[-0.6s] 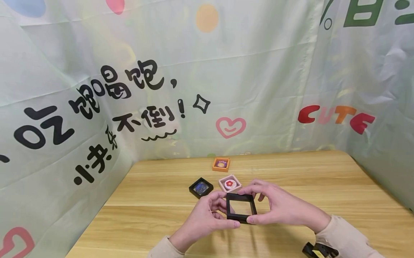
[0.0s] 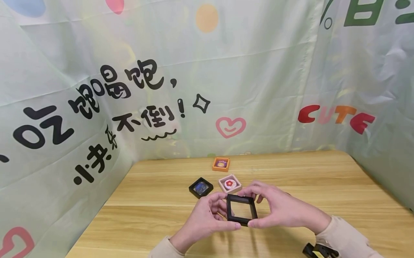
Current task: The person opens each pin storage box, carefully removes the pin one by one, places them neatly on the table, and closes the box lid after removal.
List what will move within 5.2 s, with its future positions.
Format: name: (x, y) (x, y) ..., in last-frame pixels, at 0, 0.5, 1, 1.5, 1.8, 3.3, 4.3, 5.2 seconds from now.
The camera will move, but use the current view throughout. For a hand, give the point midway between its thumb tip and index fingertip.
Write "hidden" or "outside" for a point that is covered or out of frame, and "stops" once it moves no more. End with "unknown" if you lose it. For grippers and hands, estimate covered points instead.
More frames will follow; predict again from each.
empty black pin box: (242, 210) (243, 210) (243, 208) (243, 208) (244, 206) (266, 183) (281, 177) (294, 176)
right hand: (245, 211) (246, 212) (245, 211) (243, 210) (244, 208) (267, 185) (284, 179) (298, 177)

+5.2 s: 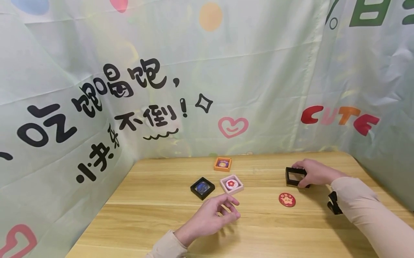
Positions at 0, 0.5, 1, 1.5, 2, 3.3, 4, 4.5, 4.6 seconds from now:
left hand: (243, 213) (241, 211) (240, 211) (232, 200) (229, 190) (229, 191) (231, 194) stops
right hand: (301, 178) (305, 180) (306, 181) (298, 178) (257, 180) (239, 189) stops

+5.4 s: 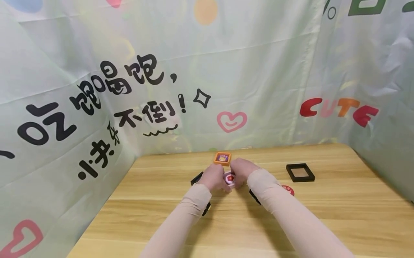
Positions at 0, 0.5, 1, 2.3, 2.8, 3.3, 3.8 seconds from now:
pink pin box: (230, 179) (231, 179) (230, 179) (240, 182) (245, 181) (244, 185) (245, 191)
white pin with red flower: (230, 178) (231, 178) (230, 178) (241, 182) (245, 181) (244, 185) (246, 192)
left hand: (230, 188) (231, 188) (230, 189) (240, 187) (243, 183) (244, 189) (245, 196)
right hand: (241, 184) (241, 184) (241, 184) (243, 185) (247, 185) (248, 189) (258, 200)

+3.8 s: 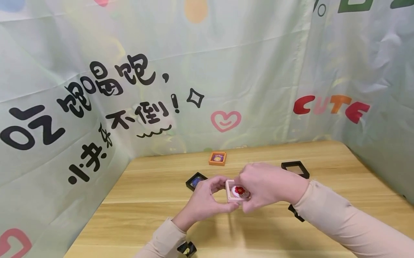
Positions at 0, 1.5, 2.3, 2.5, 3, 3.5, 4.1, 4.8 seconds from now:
pink pin box: (239, 191) (235, 186) (237, 183) (237, 183) (239, 182) (237, 181) (234, 180) (233, 180)
right hand: (252, 200) (240, 185) (242, 172) (243, 170) (242, 167) (240, 166) (250, 163) (248, 176)

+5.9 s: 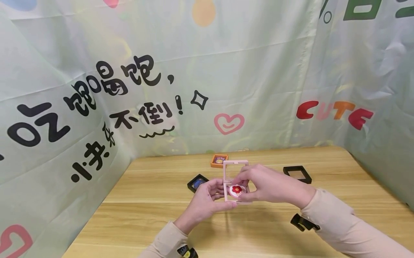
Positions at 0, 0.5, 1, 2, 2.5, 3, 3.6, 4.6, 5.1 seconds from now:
white pin with red flower: (237, 191) (237, 194) (238, 195) (259, 183) (265, 183) (266, 186) (267, 190) (267, 192) (266, 194)
right hand: (239, 195) (239, 201) (240, 201) (258, 187) (263, 187) (265, 189) (267, 193) (268, 199) (269, 199)

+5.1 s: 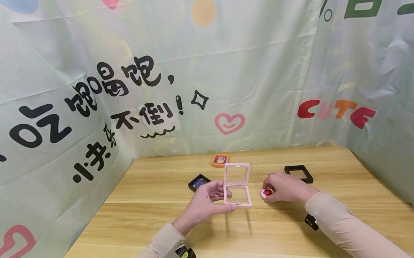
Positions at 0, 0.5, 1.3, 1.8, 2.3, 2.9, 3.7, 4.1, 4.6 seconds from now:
pink pin box: (237, 186) (238, 187) (240, 187) (241, 190) (241, 190) (239, 192) (237, 195) (236, 194) (236, 191)
right hand: (270, 199) (270, 199) (262, 180) (258, 173) (250, 174) (248, 180) (245, 188) stops

